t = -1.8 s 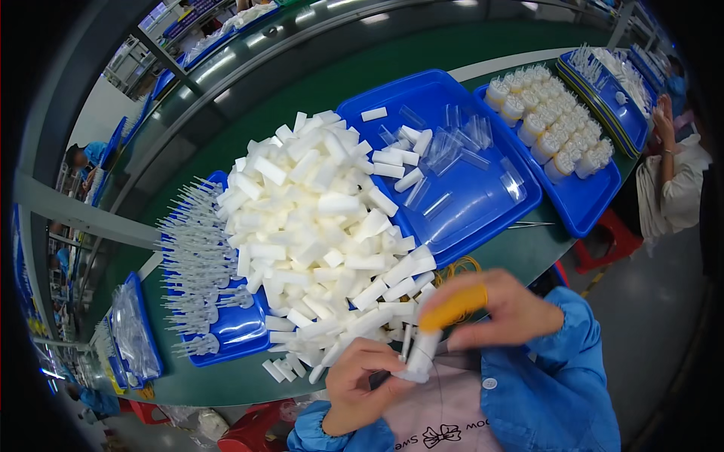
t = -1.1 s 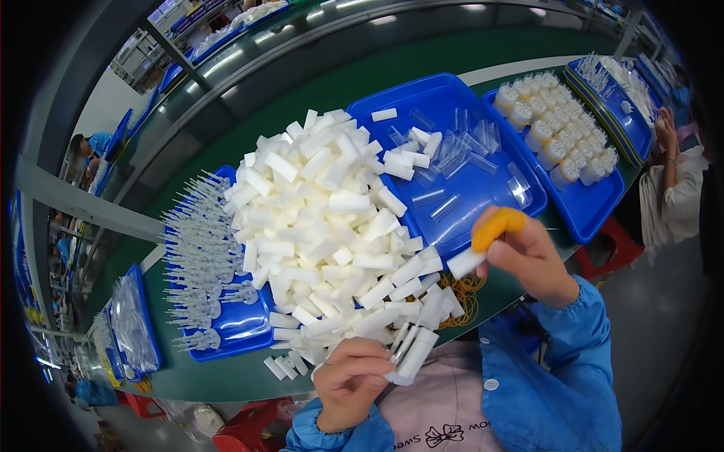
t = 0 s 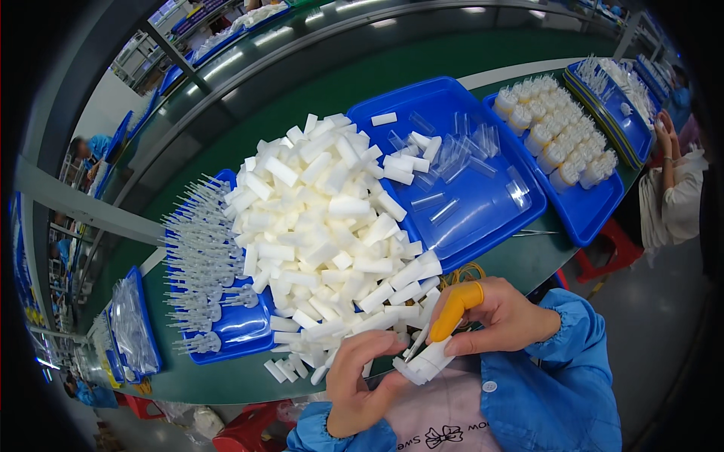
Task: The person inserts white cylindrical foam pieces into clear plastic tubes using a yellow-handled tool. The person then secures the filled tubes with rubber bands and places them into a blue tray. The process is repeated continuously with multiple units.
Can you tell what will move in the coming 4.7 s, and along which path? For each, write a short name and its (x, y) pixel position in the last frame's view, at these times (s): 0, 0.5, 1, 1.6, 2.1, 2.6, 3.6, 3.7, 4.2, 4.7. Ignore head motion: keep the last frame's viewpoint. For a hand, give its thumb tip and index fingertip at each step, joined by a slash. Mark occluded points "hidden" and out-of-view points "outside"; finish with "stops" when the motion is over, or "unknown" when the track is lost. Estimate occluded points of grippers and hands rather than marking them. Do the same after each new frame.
white pronged plastic holder: (421, 357) (404, 347) (400, 347) (419, 354) (429, 351) (420, 356) (410, 351) (412, 350) (434, 348) (428, 337)
white foam cylinder: (416, 163) (416, 163) (417, 167) (451, 278) (438, 311) (417, 353) hidden hidden hidden hidden
white foam cylinder: (398, 175) (398, 175) (398, 175) (398, 175) (398, 175) (398, 175) (426, 229) (433, 232) (433, 289) (443, 318)
left hand: (409, 371)/(394, 346) (389, 376)/(375, 350) (378, 375)/(372, 349) (403, 377)/(401, 370) (412, 377)/(412, 373) (405, 366)/(395, 347) (394, 375)/(381, 358) (395, 374)/(386, 360) (427, 379)/(430, 372) (418, 375)/(429, 371)
right hand: (449, 353)/(433, 332) (429, 162)/(428, 145) (437, 164)/(437, 151) (473, 254)/(458, 247) (449, 287)/(439, 282) (439, 342)/(425, 328) (420, 222)/(416, 203) (433, 212)/(421, 197) (437, 255)/(412, 244) (445, 309)/(424, 298)

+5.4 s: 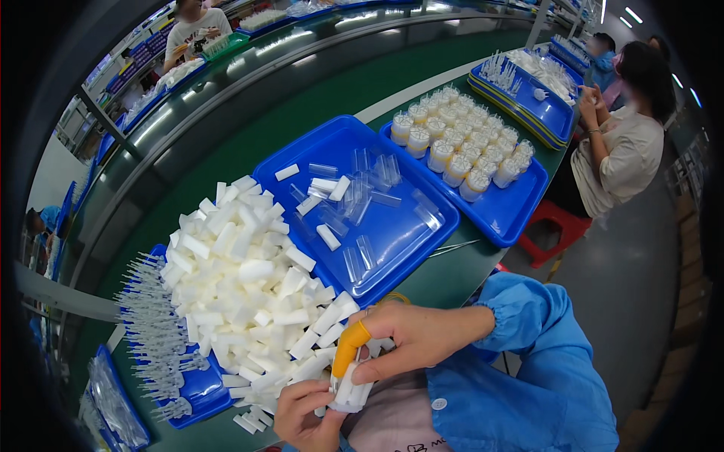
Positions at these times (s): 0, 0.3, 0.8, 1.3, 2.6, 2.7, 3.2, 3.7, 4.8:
white pronged plastic holder: (352, 384) (336, 374) (334, 374) (354, 378) (381, 383) (387, 386) (408, 394) (387, 391) (363, 402)
white foam cylinder: (328, 236) (328, 236) (332, 265) (339, 308) (383, 360) (392, 363) (417, 365) (385, 359) (360, 399)
left hand: (354, 409)/(326, 390) (341, 397)/(322, 396) (340, 401)/(323, 397) (358, 408)/(361, 400) (370, 419)/(387, 410) (372, 422)/(390, 414) (386, 435)/(407, 429) (375, 426)/(394, 422) (368, 430)/(388, 424)
right hand: (361, 381)/(345, 369) (341, 234)/(336, 216) (347, 247)/(338, 240) (345, 299)/(332, 285) (381, 354)/(386, 340) (386, 360)/(398, 338) (389, 362)/(418, 350) (380, 361)/(356, 347) (365, 402)/(333, 389)

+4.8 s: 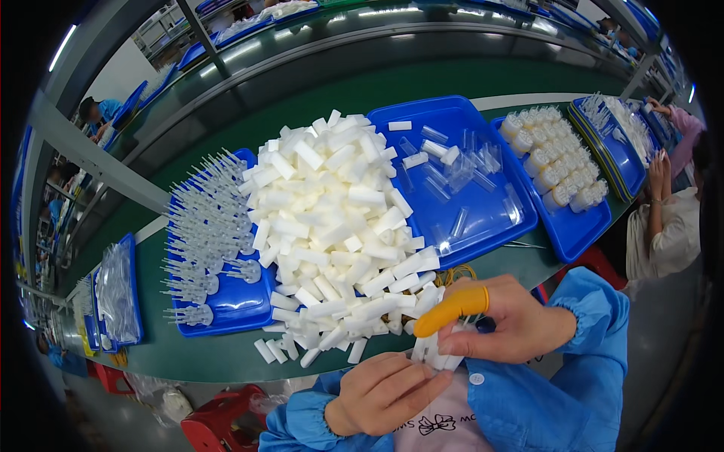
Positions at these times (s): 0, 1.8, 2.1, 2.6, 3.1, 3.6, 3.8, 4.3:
white pronged plastic holder: (437, 348) (411, 318) (412, 318) (411, 329) (414, 319) (410, 322) (422, 329) (407, 317)
clear plastic tube: hidden (480, 297) (471, 308) (456, 318) (459, 307) (450, 318) (439, 332) (421, 327)
left hand: (415, 384)/(446, 378) (399, 338)/(389, 291) (407, 351)/(394, 304) (426, 360)/(407, 319) (411, 349)/(380, 297) (403, 359)/(378, 322) (413, 365)/(389, 329) (392, 345)/(371, 316)
right hand: (450, 344)/(425, 323) (497, 306)/(506, 258) (483, 324)/(497, 280) (469, 332)/(476, 288) (466, 318)/(468, 277) (465, 322)/(467, 298) (456, 336)/(460, 315) (457, 309)/(454, 279)

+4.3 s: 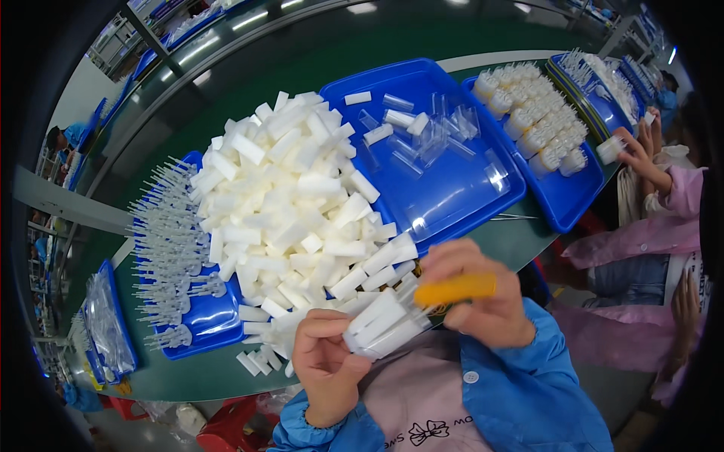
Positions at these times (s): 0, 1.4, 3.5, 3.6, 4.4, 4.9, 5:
white pronged plastic holder: (385, 324) (397, 336) (426, 332) (426, 332) (402, 324) (397, 322) (386, 322)
clear plastic tube: (402, 334) (414, 346) hidden hidden hidden hidden hidden
clear plastic tube: hidden (447, 289) (463, 310) (464, 309) (425, 326) (413, 331) (403, 334)
left hand: (369, 361)/(344, 325) (381, 377)/(352, 336) (424, 378)/(414, 336) (424, 378)/(413, 337) (394, 366)/(363, 320) (383, 364)/(355, 321) (376, 360)/(345, 318)
right hand: (443, 310)/(435, 276) (482, 282)/(494, 198) (482, 319)/(508, 257) (481, 320)/(506, 256) (452, 330)/(456, 308) (445, 302)/(436, 277) (445, 212)/(437, 192)

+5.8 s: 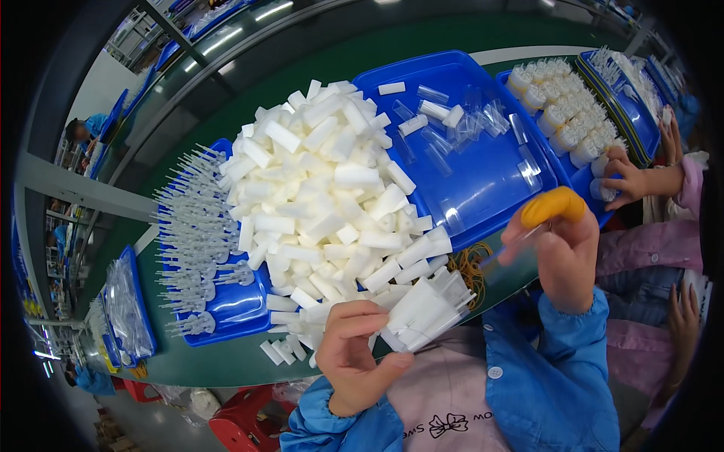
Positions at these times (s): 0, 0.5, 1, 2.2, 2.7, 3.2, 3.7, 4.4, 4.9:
white pronged plastic holder: (424, 313) (433, 314) (437, 313) (428, 327) (400, 322) (391, 325) (394, 328) (408, 322) (430, 331)
white foam cylinder: (454, 116) (454, 116) (454, 116) (454, 116) (454, 116) (464, 158) (470, 189) (500, 206) (500, 206)
clear plastic tube: (509, 250) (484, 274) (474, 287) (450, 317) (415, 335) hidden hidden hidden hidden
clear plastic tube: hidden hidden hidden hidden hidden hidden hidden (493, 186) (489, 277)
left hand: (415, 357)/(379, 319) (430, 354)/(397, 321) (427, 353)/(427, 315) (421, 369)/(392, 321) (378, 363)/(359, 314) (368, 363)/(349, 319) (370, 365)/(355, 319) (402, 360)/(365, 332) (427, 371)/(394, 354)
right hand: (541, 238)/(524, 207) (505, 258)/(492, 235) (499, 273)/(487, 250) (455, 339)/(468, 311) (452, 128)/(447, 108) (466, 183)/(455, 168) (469, 205)/(471, 161) (515, 169)/(500, 167) (519, 245)/(497, 247)

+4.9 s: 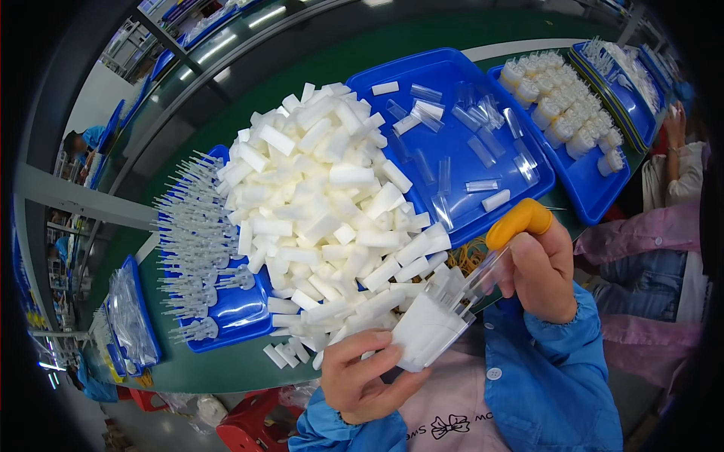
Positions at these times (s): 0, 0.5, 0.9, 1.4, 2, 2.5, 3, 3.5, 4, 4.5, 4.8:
white pronged plastic holder: (430, 328) (432, 315) (425, 314) (430, 339) (430, 335) (412, 309) (429, 308) (440, 309) (447, 320) (454, 322) (458, 320)
clear plastic tube: (486, 271) (465, 287) (456, 286) (475, 336) (448, 341) (428, 320) hidden hidden hidden hidden hidden
clear plastic tube: (482, 185) (482, 185) (482, 185) (482, 185) (482, 185) (487, 212) (492, 246) (494, 283) (492, 285) (483, 298) (486, 299)
left hand: (429, 369)/(395, 353) (426, 355)/(417, 320) (421, 344)/(395, 316) (411, 380)/(384, 328) (415, 378)/(387, 326) (396, 350)/(366, 307) (424, 354)/(386, 326) (435, 349)/(397, 303) (440, 362)/(427, 316) (446, 363)/(445, 326) (456, 363)/(409, 265)
right hand: (515, 237)/(493, 240) (492, 258)/(473, 254) (485, 273)/(472, 260) (487, 343)/(497, 322) (470, 345)/(471, 321) (480, 187)/(482, 169) (515, 244)/(509, 206) (506, 284)/(507, 235) (524, 298)/(510, 238) (499, 308)/(498, 258) (503, 302)/(500, 257)

